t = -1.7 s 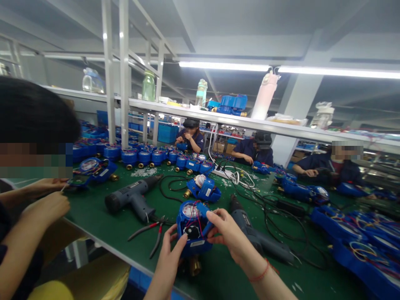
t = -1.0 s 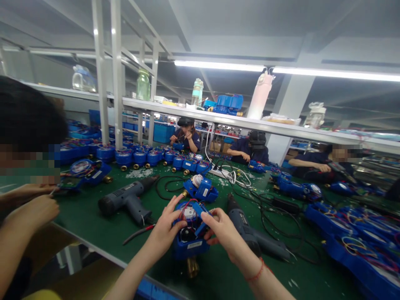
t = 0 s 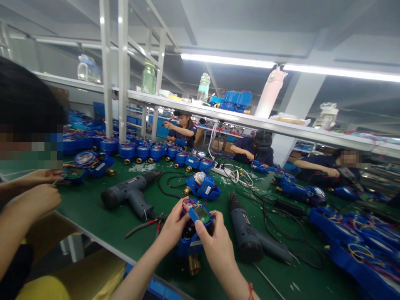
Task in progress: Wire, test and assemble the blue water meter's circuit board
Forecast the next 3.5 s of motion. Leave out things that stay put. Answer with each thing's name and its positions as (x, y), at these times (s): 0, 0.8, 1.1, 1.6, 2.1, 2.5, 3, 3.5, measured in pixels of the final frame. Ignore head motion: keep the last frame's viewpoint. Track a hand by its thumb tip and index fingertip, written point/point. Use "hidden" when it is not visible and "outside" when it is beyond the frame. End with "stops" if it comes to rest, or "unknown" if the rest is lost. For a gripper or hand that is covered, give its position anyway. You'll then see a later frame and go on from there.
blue water meter with brass fittings: (193, 234) (190, 235) (191, 236) (197, 233) (192, 236) (189, 242) stops
green LCD circuit board in blue holder: (200, 215) (195, 216) (194, 217) (206, 217) (206, 219) (203, 227) (206, 221) (202, 235)
left hand: (191, 210)/(190, 198) (185, 206)/(189, 202) (183, 207)/(189, 202) (190, 203)/(194, 199) (175, 217)/(176, 208) (171, 236)/(169, 222) stops
right hand: (199, 220)/(207, 216) (188, 221)/(205, 218) (187, 224)/(204, 217) (201, 223)/(214, 218) (201, 228)/(212, 220) (205, 247)/(207, 219) (208, 236)/(210, 216) (205, 258)/(209, 224)

